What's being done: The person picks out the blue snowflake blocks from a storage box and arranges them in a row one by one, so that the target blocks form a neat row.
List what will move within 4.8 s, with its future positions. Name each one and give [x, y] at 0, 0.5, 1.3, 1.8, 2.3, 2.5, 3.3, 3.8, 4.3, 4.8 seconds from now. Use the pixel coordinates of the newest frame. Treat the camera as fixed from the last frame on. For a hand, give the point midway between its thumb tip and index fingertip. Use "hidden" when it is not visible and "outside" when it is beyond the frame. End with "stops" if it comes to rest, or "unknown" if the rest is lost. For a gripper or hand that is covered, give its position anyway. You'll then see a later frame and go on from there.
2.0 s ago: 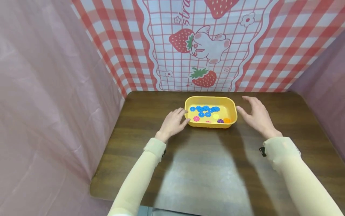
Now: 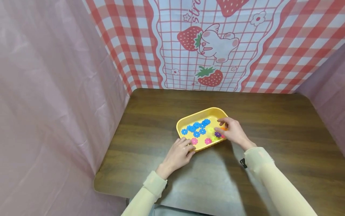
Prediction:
yellow plastic storage box: [204, 129] [205, 129] [198, 120] stops
blue snowflake block: [203, 131] [203, 131] [203, 131] [202, 131] [204, 131] [206, 129] [227, 124] [231, 132] [227, 138] [226, 140]
left hand: [198, 150] [195, 143] [186, 125] [182, 120] [184, 122] [184, 123] [178, 123] stops
right hand: [219, 125] [212, 129] [205, 131] [203, 133] [205, 132] [208, 130] [229, 126] [233, 133] [229, 139] [228, 142]

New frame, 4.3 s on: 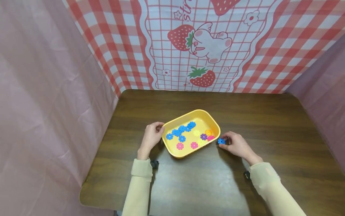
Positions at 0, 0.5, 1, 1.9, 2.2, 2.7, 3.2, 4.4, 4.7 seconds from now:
right hand: [223, 142] [222, 144] [222, 144] [222, 123] [213, 119] [200, 120] [196, 123] [195, 125] [199, 123]

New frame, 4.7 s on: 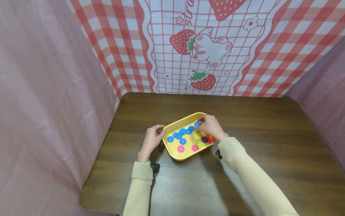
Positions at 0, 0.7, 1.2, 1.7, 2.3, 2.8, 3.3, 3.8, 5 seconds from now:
blue snowflake block: [197, 124] [212, 126] [222, 131] [228, 135] [230, 141] [229, 146] stops
right hand: [200, 125] [214, 126] [224, 131] [230, 135] [232, 141] [231, 146] [231, 147] [231, 147] [228, 134]

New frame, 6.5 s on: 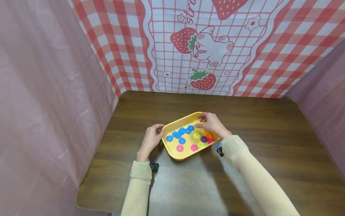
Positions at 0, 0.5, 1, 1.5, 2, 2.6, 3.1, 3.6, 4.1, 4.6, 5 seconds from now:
blue snowflake block: [191, 128] [191, 128] [191, 128] [191, 128] [191, 128] [198, 126] [207, 125] [218, 128] [230, 133] [235, 142] [236, 146]
right hand: [200, 122] [196, 126] [193, 128] [193, 128] [193, 128] [200, 126] [209, 126] [219, 128] [230, 134] [236, 141] [237, 146]

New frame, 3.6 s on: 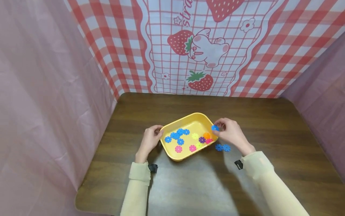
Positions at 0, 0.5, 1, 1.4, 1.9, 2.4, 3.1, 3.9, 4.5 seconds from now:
blue snowflake block: [215, 128] [227, 133] [232, 142] [233, 146] stops
right hand: [216, 128] [228, 134] [234, 141] [235, 146] [235, 147] [235, 147] [230, 135] [207, 128] [196, 129]

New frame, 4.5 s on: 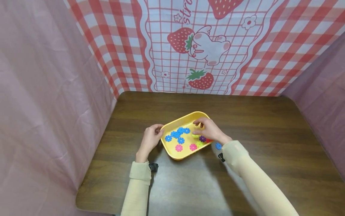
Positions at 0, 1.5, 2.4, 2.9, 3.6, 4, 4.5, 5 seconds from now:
blue snowflake block: [187, 131] [187, 131] [191, 129] [197, 127] [212, 127] [222, 129] [234, 135] [241, 142]
right hand: [196, 128] [188, 132] [193, 129] [198, 128] [214, 128] [223, 130] [235, 135] [242, 142]

